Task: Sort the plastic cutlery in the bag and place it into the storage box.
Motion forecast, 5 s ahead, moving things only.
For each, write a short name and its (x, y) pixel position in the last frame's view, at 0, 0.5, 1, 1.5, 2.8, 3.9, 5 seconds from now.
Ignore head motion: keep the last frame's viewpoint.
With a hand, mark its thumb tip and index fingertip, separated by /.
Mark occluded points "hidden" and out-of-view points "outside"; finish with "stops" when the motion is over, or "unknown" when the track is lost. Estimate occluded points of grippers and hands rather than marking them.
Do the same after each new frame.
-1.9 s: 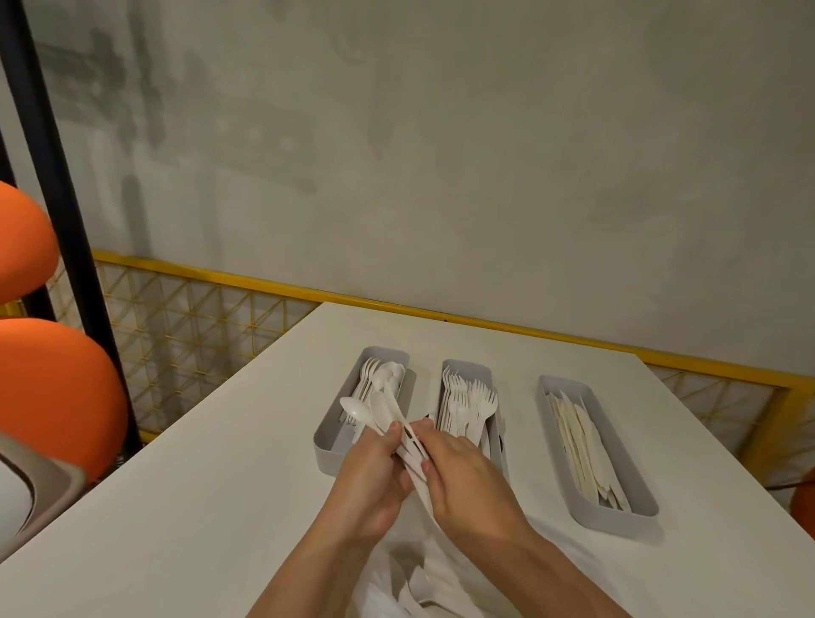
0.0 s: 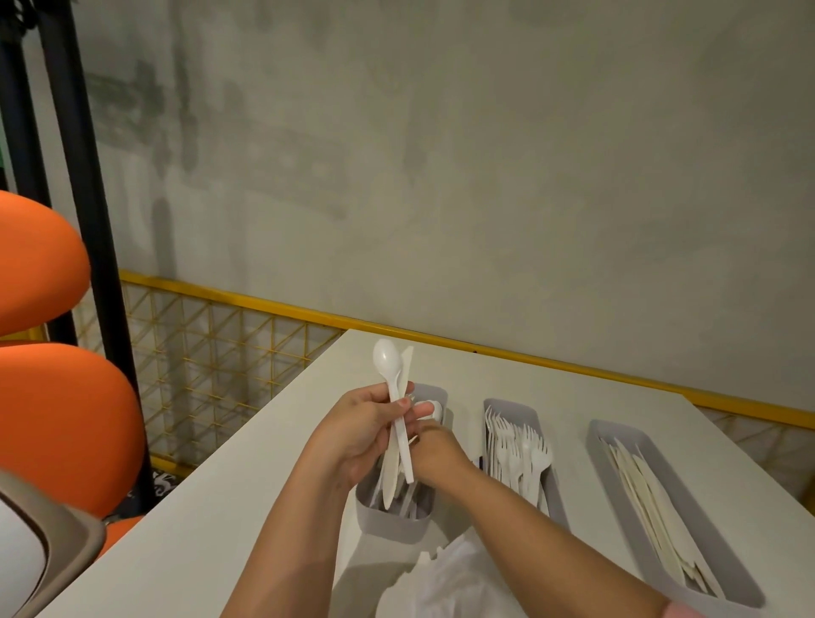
white plastic bag: (458, 584) (458, 584) (458, 584) (458, 584) (458, 584) outside outside
white plastic spoon: (396, 401) (405, 397) (436, 406) (416, 436) hidden hidden hidden
white plastic knife: (396, 433) (405, 433) (384, 419) (394, 423) (655, 506) hidden hidden
left hand: (409, 403)/(422, 390) (414, 398)/(425, 385) (389, 391)/(402, 383) (399, 394)/(412, 384) (517, 463)/(533, 459) (433, 588)/(463, 515) outside/(457, 584)
right hand: (412, 436)/(404, 420) (426, 400)/(422, 417) (433, 423)/(436, 448) (413, 457)/(420, 439) (669, 516)/(662, 509) outside outside

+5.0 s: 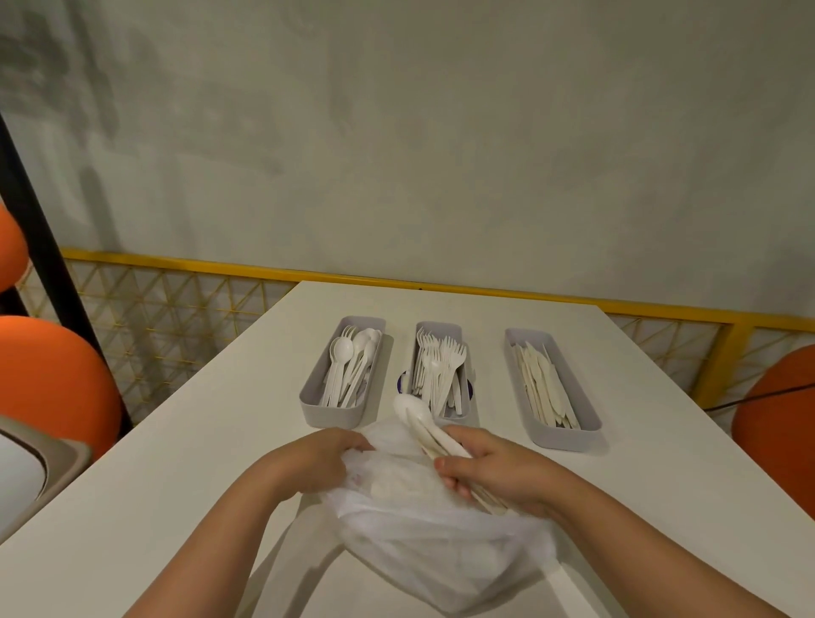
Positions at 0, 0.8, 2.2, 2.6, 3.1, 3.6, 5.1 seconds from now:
white plastic bag: (433, 522) (424, 493) stops
bunch of white plastic cutlery: (446, 452) (446, 371) (374, 314) (358, 316) (338, 322) (355, 326) (393, 325)
white plastic spoon: hidden hidden (429, 332) (399, 329) (356, 366) hidden hidden
white plastic knife: hidden hidden hidden hidden hidden (364, 323) (558, 375)
left hand: (362, 472)/(380, 446) (410, 389)/(415, 385) (371, 308)/(386, 318) (357, 321)/(367, 324) (338, 326)/(347, 320) (357, 326)/(368, 318) (397, 329)/(406, 324)
right hand: (432, 463)/(423, 459) (425, 341)/(417, 340) (433, 330)/(418, 336) (401, 327)/(393, 330) (356, 346)/(349, 355) (359, 309)/(354, 320) (553, 368)/(555, 366)

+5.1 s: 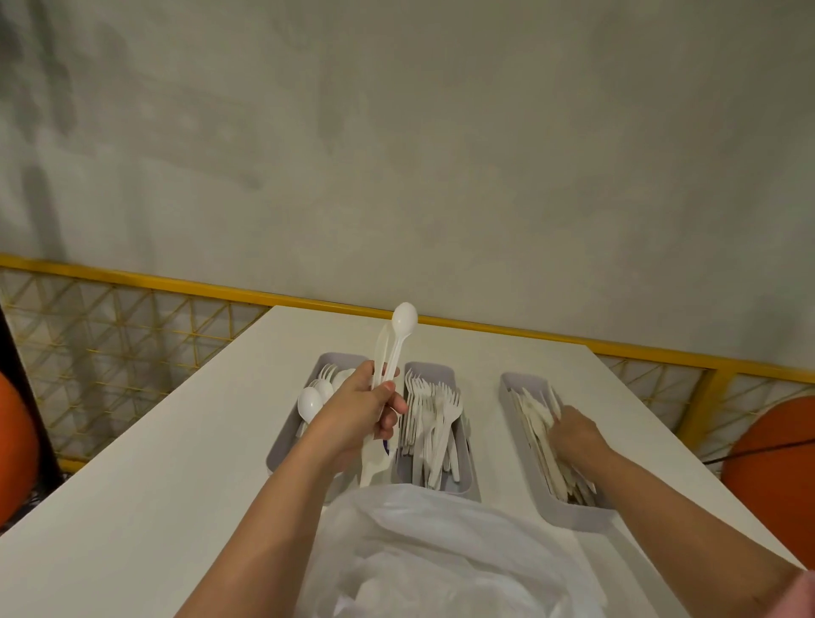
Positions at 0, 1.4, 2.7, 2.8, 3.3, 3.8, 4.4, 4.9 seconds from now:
white plastic bag: (439, 558) (439, 558) (439, 558) (439, 558) (439, 558) outside (451, 608) (417, 590)
white plastic spoon: (392, 363) (336, 418) hidden hidden hidden hidden hidden hidden
white plastic knife: (379, 382) (295, 390) (499, 401) (521, 410) (541, 441) hidden hidden hidden
bunch of white plastic cutlery: hidden hidden hidden hidden hidden hidden outside (413, 584)
left hand: (391, 381)/(401, 375) (307, 372)/(324, 375) (392, 385)/(403, 385) (399, 390)/(410, 386) (411, 429)/(417, 440) (393, 595)/(374, 560) (363, 598)/(371, 464) (325, 568)/(342, 472)
right hand: (560, 426)/(559, 422) (335, 419)/(339, 404) (498, 394)/(503, 413) (524, 403)/(521, 423) (522, 432)/(520, 418) outside/(400, 610) outside outside

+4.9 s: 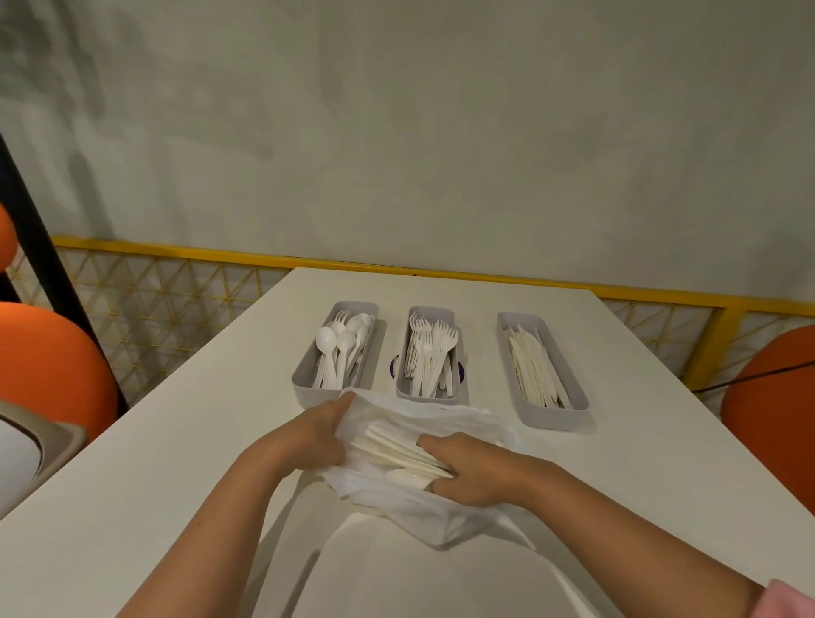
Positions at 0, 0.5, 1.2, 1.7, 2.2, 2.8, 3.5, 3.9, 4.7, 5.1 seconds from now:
white plastic bag: (414, 469) (420, 470) (414, 446) (427, 439) (450, 451) (440, 468) (416, 481) stops
bunch of white plastic cutlery: (405, 455) (415, 475) (483, 357) (484, 354) (532, 328) (499, 320) (448, 340) (448, 341) (455, 342) (439, 343)
white plastic spoon: hidden hidden hidden hidden hidden hidden hidden (430, 352) (366, 314) (339, 332)
left hand: (340, 450)/(352, 385) (341, 451)/(358, 390) (334, 454)/(373, 416) (428, 431)/(424, 394) (427, 465)/(436, 425) (431, 467)/(432, 443) (414, 299)/(445, 317) (413, 307)/(432, 311) (357, 304)/(365, 297) (349, 325)/(334, 320)
right hand: (420, 481)/(435, 475) (437, 494)/(451, 490) (469, 379)/(478, 391) (467, 369)/(469, 380) (516, 319)/(513, 314) (482, 303)/(479, 290) (427, 337)/(425, 328) (428, 338)/(416, 334) (440, 337)/(431, 336) (426, 343)/(416, 345)

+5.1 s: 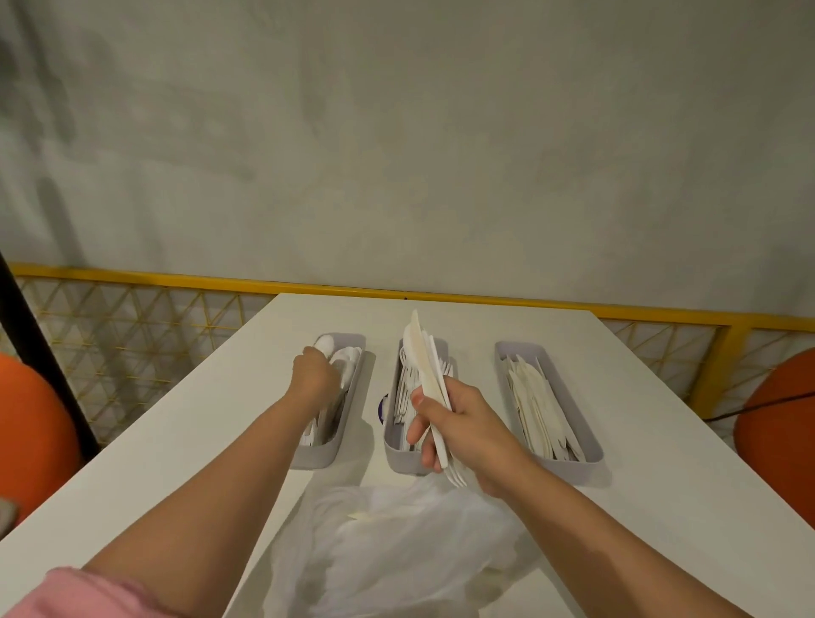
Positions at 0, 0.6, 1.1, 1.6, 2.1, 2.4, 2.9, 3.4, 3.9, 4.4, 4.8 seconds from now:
bunch of white plastic cutlery: (430, 392) (444, 395) (440, 400) (392, 381) (293, 368) (264, 357) (289, 363) (302, 366) (337, 375) (350, 385) (361, 385)
white plastic spoon: (318, 376) (315, 394) hidden hidden hidden hidden hidden hidden hidden hidden hidden
white plastic spoon: hidden hidden hidden (425, 398) (399, 378) (362, 392) (327, 385) hidden hidden hidden hidden
white plastic knife: hidden hidden hidden hidden hidden hidden (291, 353) (304, 357) (344, 351) (456, 344) (548, 409)
left hand: (331, 365)/(314, 359) (365, 351)/(362, 355) (445, 362)/(470, 389) (384, 355)/(404, 360) (291, 342)/(308, 340) (266, 327)/(286, 324) (297, 330)/(312, 325) (312, 334)/(332, 331) (351, 340)/(372, 350) (365, 355)/(386, 354) (376, 357)/(396, 353)
right hand: (416, 393)/(405, 395) (420, 383)/(413, 393) (417, 386)/(402, 412) (424, 413)/(427, 408) (411, 394)/(407, 375) (359, 383)/(373, 354) (325, 353)/(333, 343) (338, 338)/(331, 331) (350, 330)/(341, 339) (465, 319)/(450, 328) (547, 385)/(547, 380)

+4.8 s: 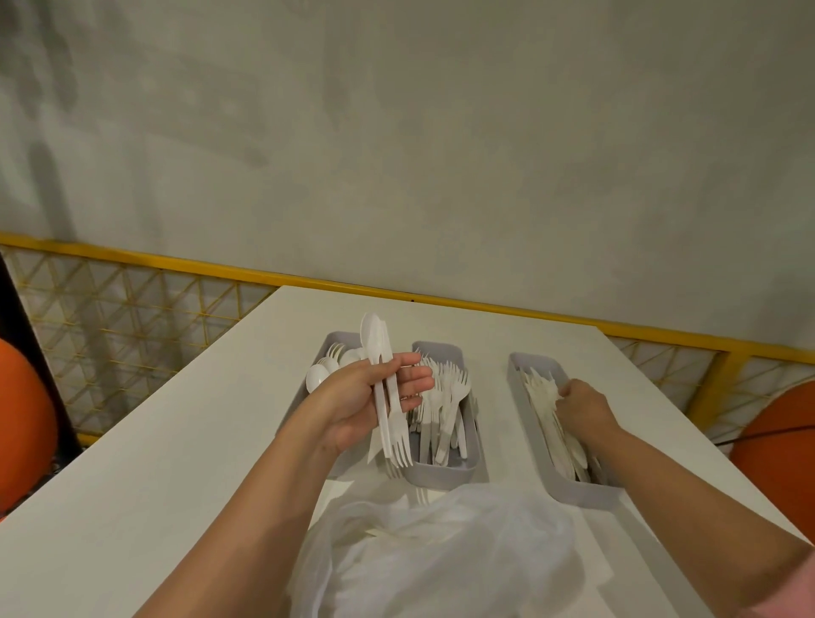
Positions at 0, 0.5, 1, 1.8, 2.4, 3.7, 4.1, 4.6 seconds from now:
white plastic fork: (393, 398) (395, 399) (427, 365) (425, 407) hidden hidden hidden hidden
white plastic spoon: (377, 382) (379, 384) (372, 380) (363, 377) (350, 370) (319, 391) (322, 394) (309, 398)
left hand: (402, 363)/(425, 360) (402, 361)/(426, 363) (390, 353)/(413, 358) (380, 351)/(404, 359) (362, 348)/(384, 354) (306, 397)/(317, 385) (319, 391)/(331, 383) (399, 468)/(412, 480)
right hand: (568, 402)/(566, 397) (447, 375)/(438, 377) (425, 356)/(429, 360) (428, 404)/(419, 406) (357, 385)/(356, 390) (348, 412)/(350, 392) (353, 403)/(350, 386) (402, 502)/(403, 512)

